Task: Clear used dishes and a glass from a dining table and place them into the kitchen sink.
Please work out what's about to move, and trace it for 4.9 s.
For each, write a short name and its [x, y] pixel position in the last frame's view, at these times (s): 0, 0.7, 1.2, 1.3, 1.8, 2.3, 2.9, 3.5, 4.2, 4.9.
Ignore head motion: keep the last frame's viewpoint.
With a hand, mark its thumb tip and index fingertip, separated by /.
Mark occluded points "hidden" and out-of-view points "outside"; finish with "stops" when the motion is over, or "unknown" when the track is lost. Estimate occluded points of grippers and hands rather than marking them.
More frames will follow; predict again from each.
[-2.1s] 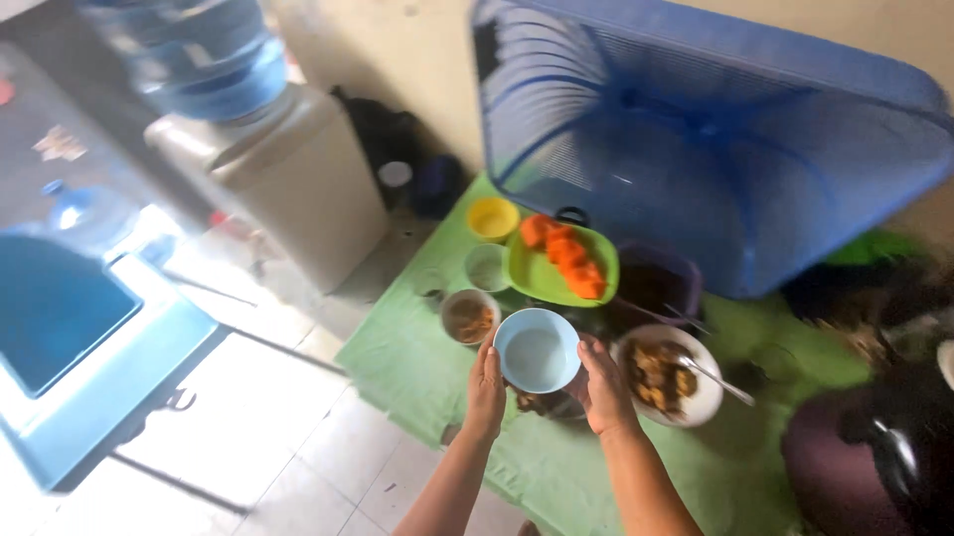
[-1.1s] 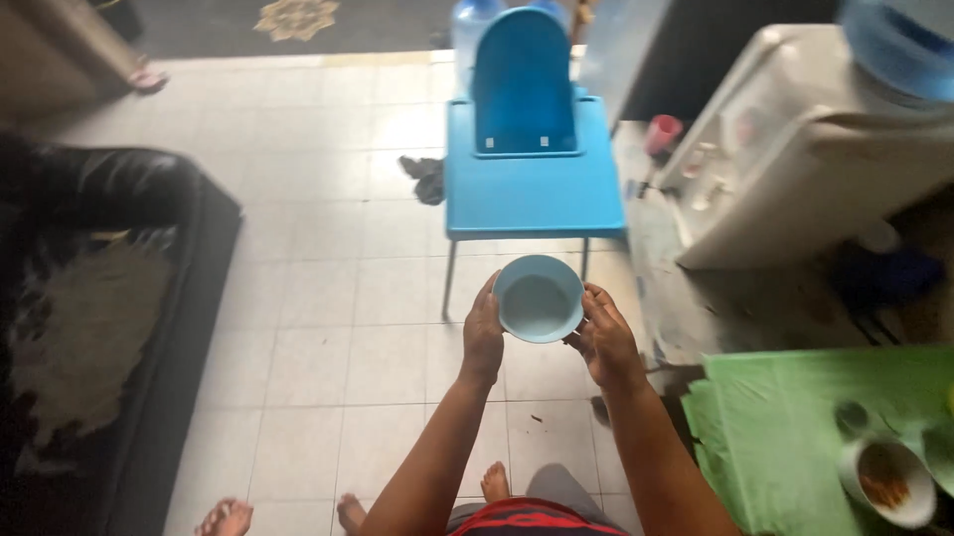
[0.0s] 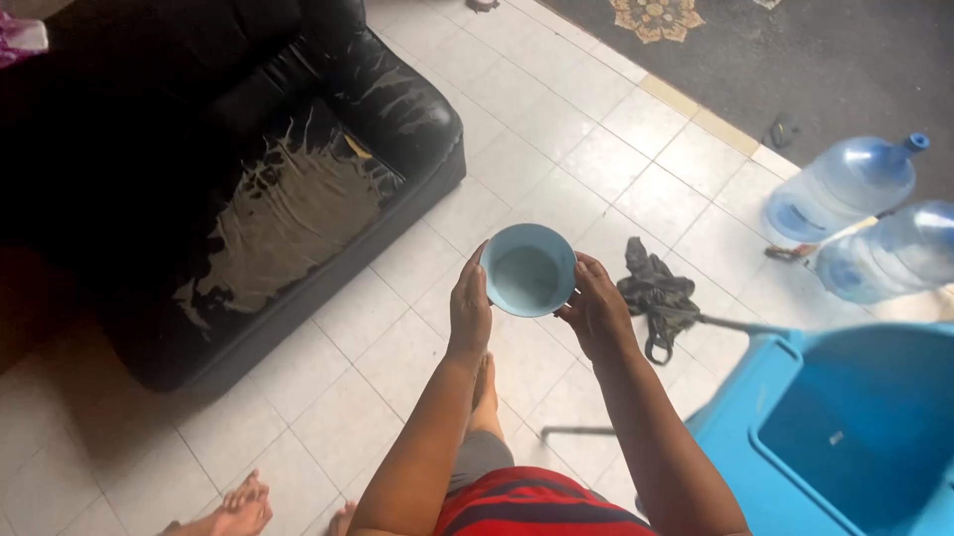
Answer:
light blue plastic bowl: [528, 270] [514, 2] outside outside outside outside outside outside outside outside
left hand: [475, 266]/[489, 243] outside outside outside outside outside outside outside outside outside
right hand: [580, 263]/[564, 256] outside outside outside outside outside outside outside outside outside

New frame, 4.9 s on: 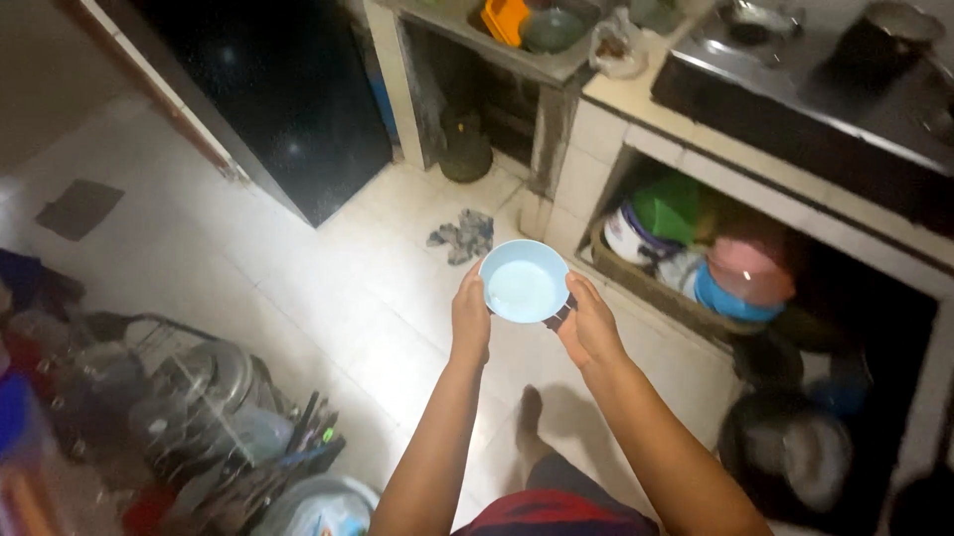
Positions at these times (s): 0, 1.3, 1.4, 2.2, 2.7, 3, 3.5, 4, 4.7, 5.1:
light blue plastic bowl: [525, 281] [484, 21] [495, 16] [504, 47] [504, 43] [504, 43] [504, 43] [504, 43] hidden hidden
left hand: [475, 277]/[488, 260] [456, 15]/[464, 22] [466, 21]/[472, 29] [483, 16]/[488, 24] outside outside outside [358, 8]/[340, 8] [288, 176]/[258, 193] [299, 314]/[274, 347]
right hand: [574, 275]/[557, 268] [512, 18]/[502, 25] [518, 9]/[508, 16] [525, 64]/[530, 70] [514, 2]/[522, 0] outside outside [363, 13]/outside [282, 172]/[253, 170] [288, 318]/[249, 336]

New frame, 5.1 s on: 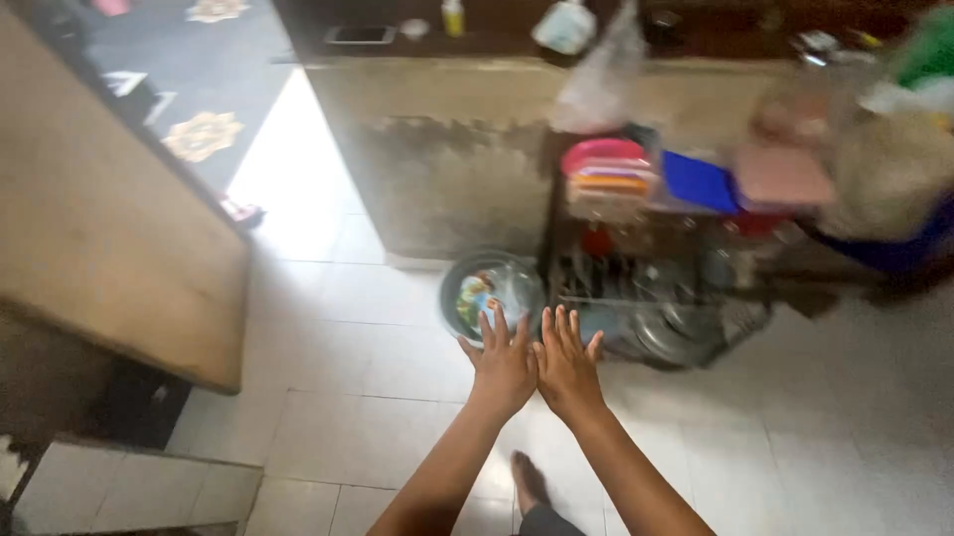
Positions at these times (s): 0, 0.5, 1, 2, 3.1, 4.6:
left hand: [533, 351]/[522, 315] [402, 257]/[378, 239] [279, 203]/[259, 196] [192, 68]/[178, 65] outside outside
right hand: [536, 341]/[550, 309] [402, 252]/[398, 226] [278, 204]/[274, 178] [193, 70]/[195, 56] outside outside

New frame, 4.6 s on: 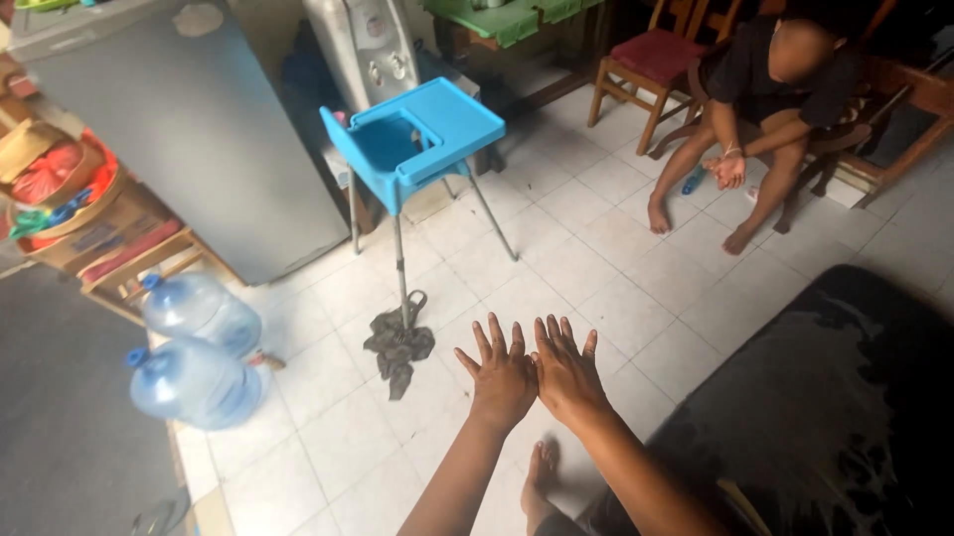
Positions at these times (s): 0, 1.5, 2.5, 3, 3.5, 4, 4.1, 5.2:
left hand: [532, 359]/[514, 326] [570, 44]/[566, 31] outside outside outside/[469, 1] outside/[466, 0] outside outside/[450, 13]
right hand: [535, 355]/[541, 323] [570, 51]/[576, 37] outside outside outside outside outside outside

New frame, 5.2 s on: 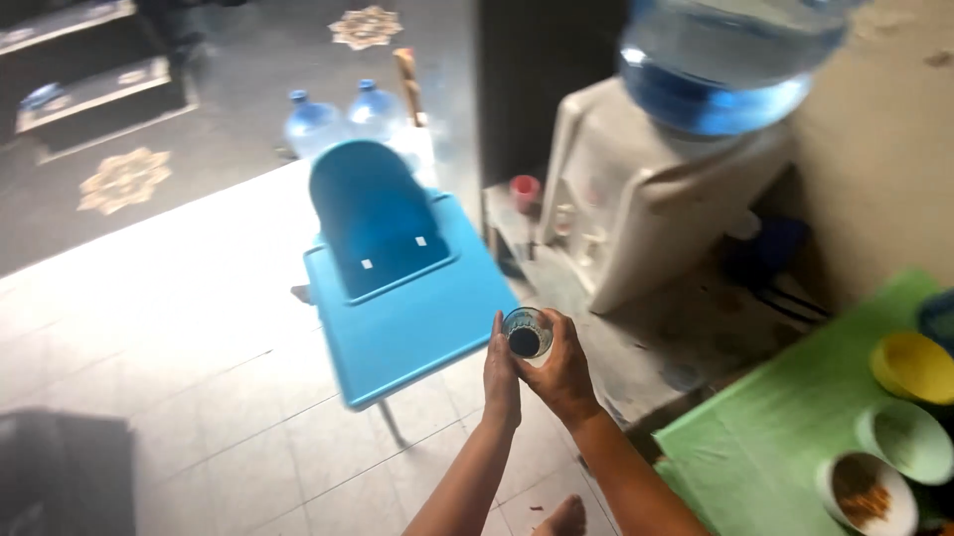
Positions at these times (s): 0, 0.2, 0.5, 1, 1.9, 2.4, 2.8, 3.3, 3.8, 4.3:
clear drinking glass with dark dregs: [526, 335] [414, 357] [252, 422] [51, 451] outside outside outside outside outside outside
left hand: [497, 335]/[500, 313] [384, 365]/[396, 340] [210, 444]/[241, 406] outside/[44, 447] outside outside outside outside outside outside
right hand: [509, 352]/[543, 309] [389, 389]/[416, 334] [220, 465]/[237, 399] [17, 497]/[17, 431] outside outside outside outside outside outside

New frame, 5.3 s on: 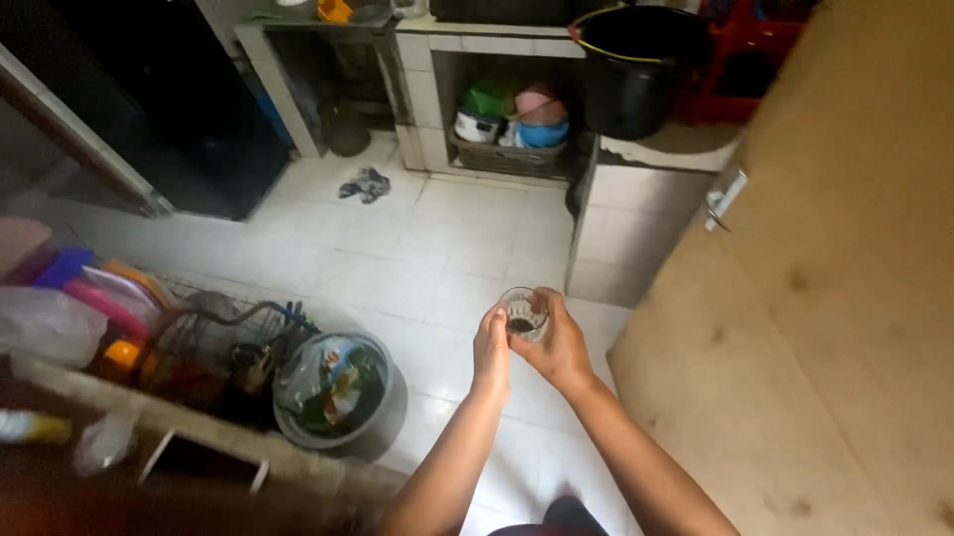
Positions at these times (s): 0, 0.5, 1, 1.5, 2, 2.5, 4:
clear drinking glass with dark dregs: [522, 314] [471, 167] [411, 116] [364, 57] [343, 14] outside outside
left hand: [498, 310]/[501, 304] [450, 174]/[454, 173] [395, 129]/[399, 133] [351, 64]/[358, 70] [332, 19]/[339, 27] [326, 6]/[334, 14] [323, 4]/outside
right hand: [505, 332]/[537, 289] [462, 180]/[475, 145] [401, 116]/[410, 91] [354, 58]/[364, 36] [336, 14]/outside outside [342, 6]/outside

